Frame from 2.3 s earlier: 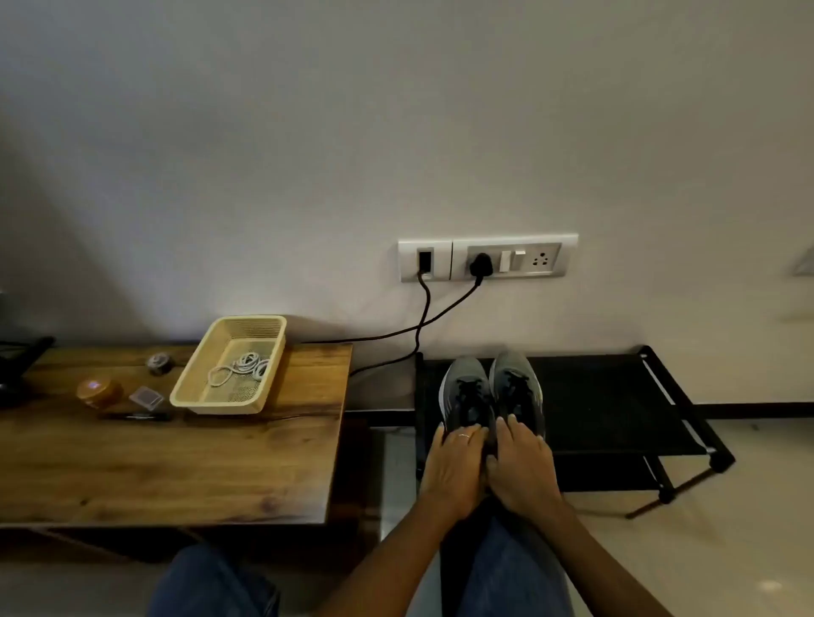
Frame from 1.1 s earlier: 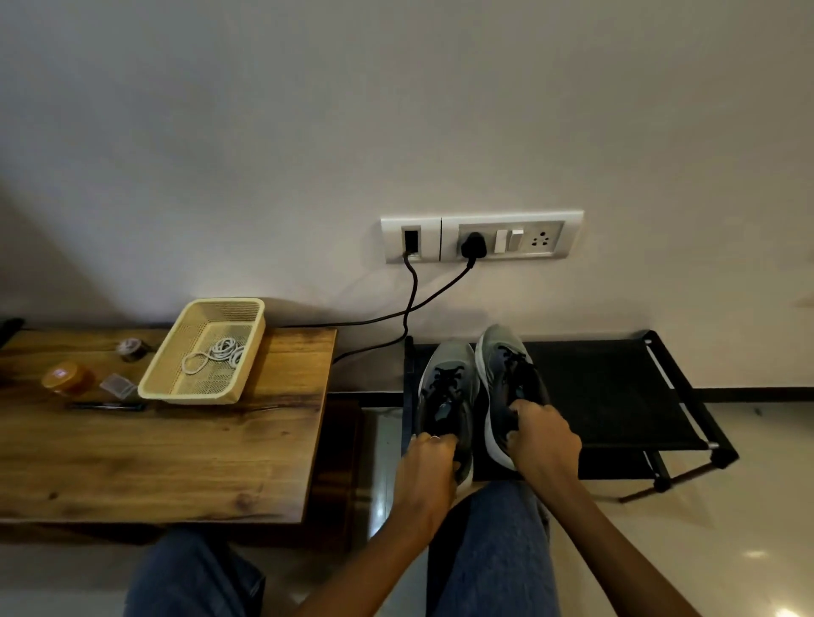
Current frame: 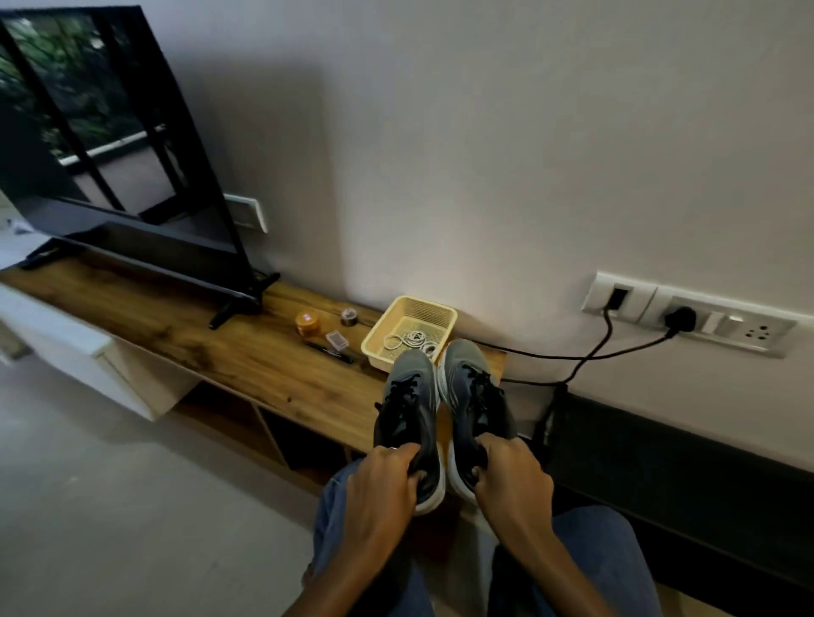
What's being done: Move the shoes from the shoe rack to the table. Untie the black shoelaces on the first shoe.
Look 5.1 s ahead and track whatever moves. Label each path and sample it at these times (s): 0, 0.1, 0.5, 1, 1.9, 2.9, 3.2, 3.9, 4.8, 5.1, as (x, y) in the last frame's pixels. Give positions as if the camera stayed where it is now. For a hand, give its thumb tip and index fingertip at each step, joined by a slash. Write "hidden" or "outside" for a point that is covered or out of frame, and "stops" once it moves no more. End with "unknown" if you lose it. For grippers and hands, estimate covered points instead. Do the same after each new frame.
grey sneaker with black laces: (408, 426) (395, 420) (339, 404) (335, 390) stops
grey sneaker with black laces: (476, 417) (466, 416) (454, 416) (443, 398) (448, 392) (452, 398) (447, 398) (444, 399) stops
left hand: (422, 457)/(422, 438) (407, 453)/(405, 435) (356, 428)/(348, 412) (375, 431)/(366, 421) (429, 423)/(428, 398) (435, 415)/(426, 396) (436, 382)/(428, 392) (426, 362)/(431, 374) (431, 365)/(424, 352) (435, 371)/(432, 372)
right hand: (481, 456)/(474, 450) (473, 458)/(464, 446) (453, 461)/(446, 445) (433, 453)/(430, 429) (429, 446)/(423, 436) (454, 445)/(443, 432) (462, 420)/(453, 413) (447, 407)/(454, 408) (440, 422)/(447, 406) (444, 415)/(454, 410)

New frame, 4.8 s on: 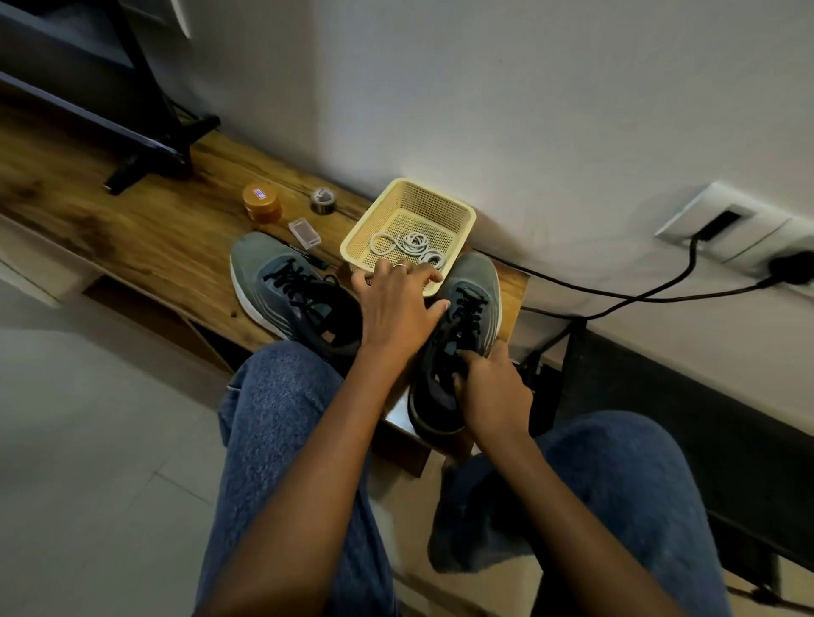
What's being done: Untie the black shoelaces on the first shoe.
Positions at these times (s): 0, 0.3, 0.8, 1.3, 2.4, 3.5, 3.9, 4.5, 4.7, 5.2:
grey sneaker with black laces: (453, 343) (455, 342) (456, 343) (461, 340) (465, 343) (456, 340) (458, 340) (470, 338) stops
left hand: (449, 294)/(440, 273) (455, 304)/(449, 304) (459, 315)/(448, 311) (459, 317)/(452, 307) (466, 316)/(463, 304) (459, 314)/(461, 297) (462, 320)/(467, 312) (464, 312)/(465, 311) (459, 307)/(459, 306) (482, 322)/(473, 317)
right hand: (453, 374)/(462, 351) (458, 364)/(471, 357) (464, 344)/(469, 311) (478, 314)/(478, 317) (537, 307)/(541, 294) (461, 313)/(458, 309) (461, 338)/(478, 328) (476, 332)/(486, 325) (484, 336)/(493, 327) (483, 335)/(489, 326)

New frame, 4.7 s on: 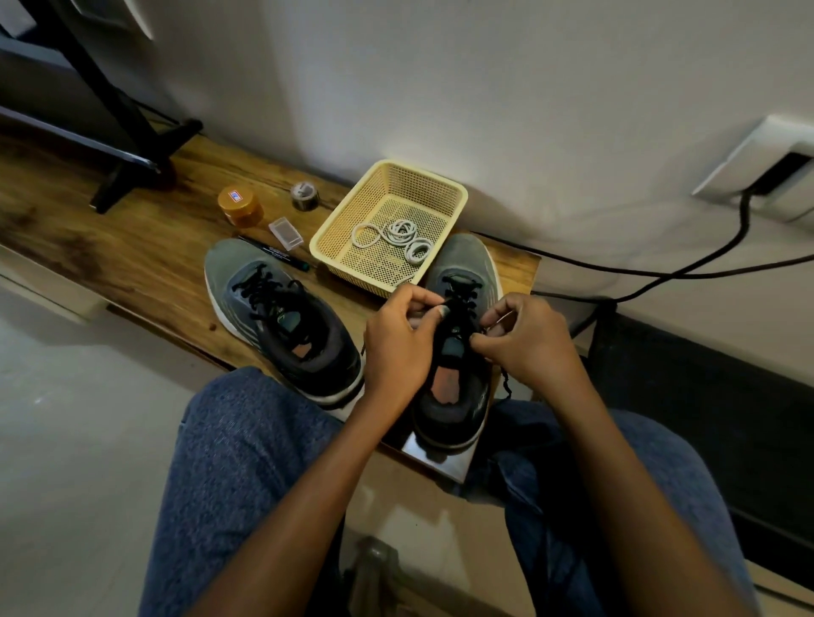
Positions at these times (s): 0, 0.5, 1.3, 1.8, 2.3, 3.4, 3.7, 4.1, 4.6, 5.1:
left hand: (440, 306)/(439, 305) (467, 322)/(458, 316) (477, 326)/(476, 310) (462, 310)/(458, 313) (471, 336)/(469, 314) (468, 341)/(469, 316) (470, 324)/(459, 320) (438, 299)/(437, 298) (468, 321)/(463, 318) (435, 299)/(434, 283)

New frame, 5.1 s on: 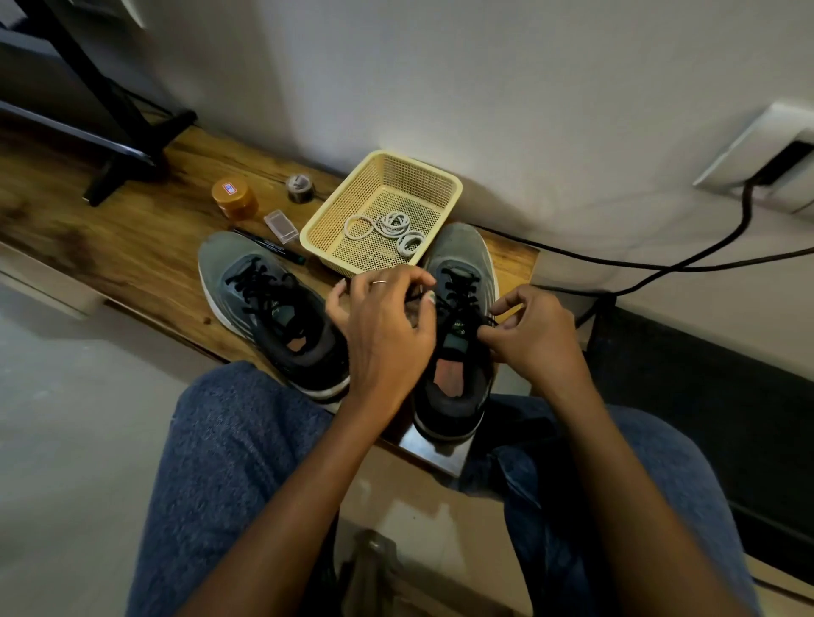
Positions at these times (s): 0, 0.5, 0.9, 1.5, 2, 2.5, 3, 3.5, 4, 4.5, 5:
left hand: (430, 292)/(429, 277) (455, 305)/(452, 307) (455, 303)/(453, 264) (459, 325)/(458, 300) (432, 288)/(431, 289) (454, 321)/(454, 308) (431, 295)/(429, 297) (424, 306)/(409, 265) (444, 313)/(435, 299) (445, 311)/(440, 299) (440, 308)/(439, 305)
right hand: (478, 327)/(491, 314) (475, 328)/(486, 326) (475, 327)/(484, 324) (460, 336)/(476, 326) (470, 344)/(478, 329) (462, 328)/(469, 302) (470, 326)/(473, 311) (466, 323)/(466, 291) (460, 317)/(462, 315) (472, 308)/(474, 309) (453, 318)/(451, 306)

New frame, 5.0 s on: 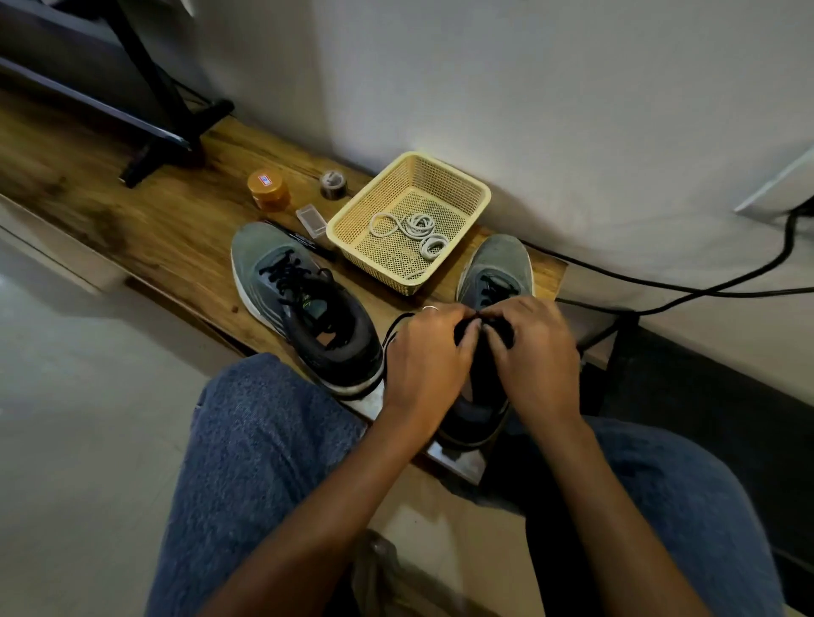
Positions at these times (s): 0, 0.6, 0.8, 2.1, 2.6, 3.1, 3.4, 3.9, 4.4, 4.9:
left hand: (476, 315)/(473, 311) (468, 306)/(465, 301) (466, 304)/(464, 297) (470, 307)/(466, 300) (467, 307)/(463, 299) (474, 309)/(471, 301) (470, 307)/(468, 300) (469, 307)/(464, 298) (462, 304)/(461, 294) (454, 300)/(451, 292)
right hand: (486, 325)/(484, 314) (532, 303)/(531, 305) (530, 313)/(530, 307) (482, 315)/(488, 312) (519, 319)/(521, 301) (488, 317)/(487, 316) (556, 299)/(562, 300) (479, 318)/(482, 315) (527, 314)/(529, 298) (505, 316)/(504, 313)

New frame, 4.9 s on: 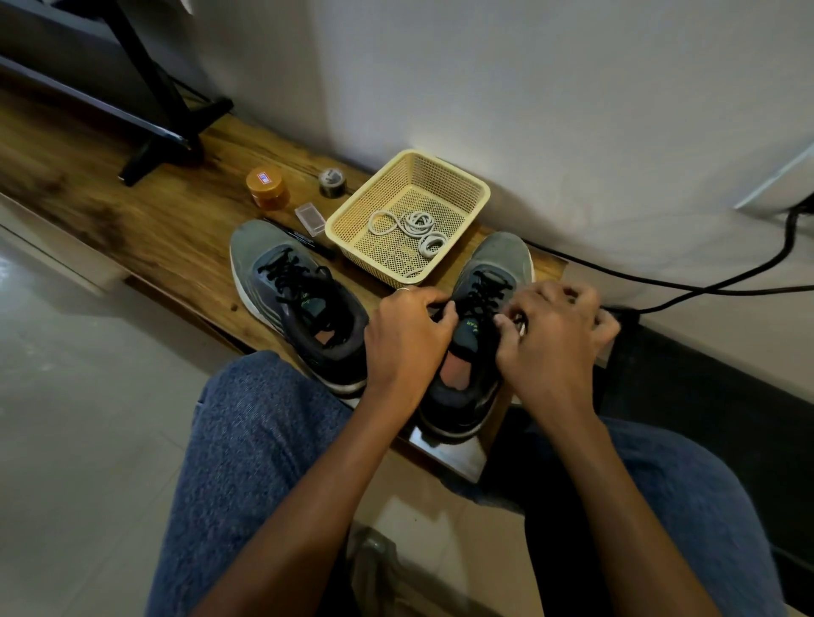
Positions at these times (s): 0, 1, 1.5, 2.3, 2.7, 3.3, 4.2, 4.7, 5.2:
left hand: (452, 297)/(449, 289) (472, 315)/(475, 303) (465, 292)/(464, 293) (444, 283)/(445, 282) (478, 317)/(487, 273) (476, 298)/(476, 296) (481, 310)/(480, 310) (456, 282)/(454, 254) (480, 318)/(475, 304)
right hand: (503, 313)/(503, 310) (487, 326)/(492, 330) (501, 323)/(502, 335) stops

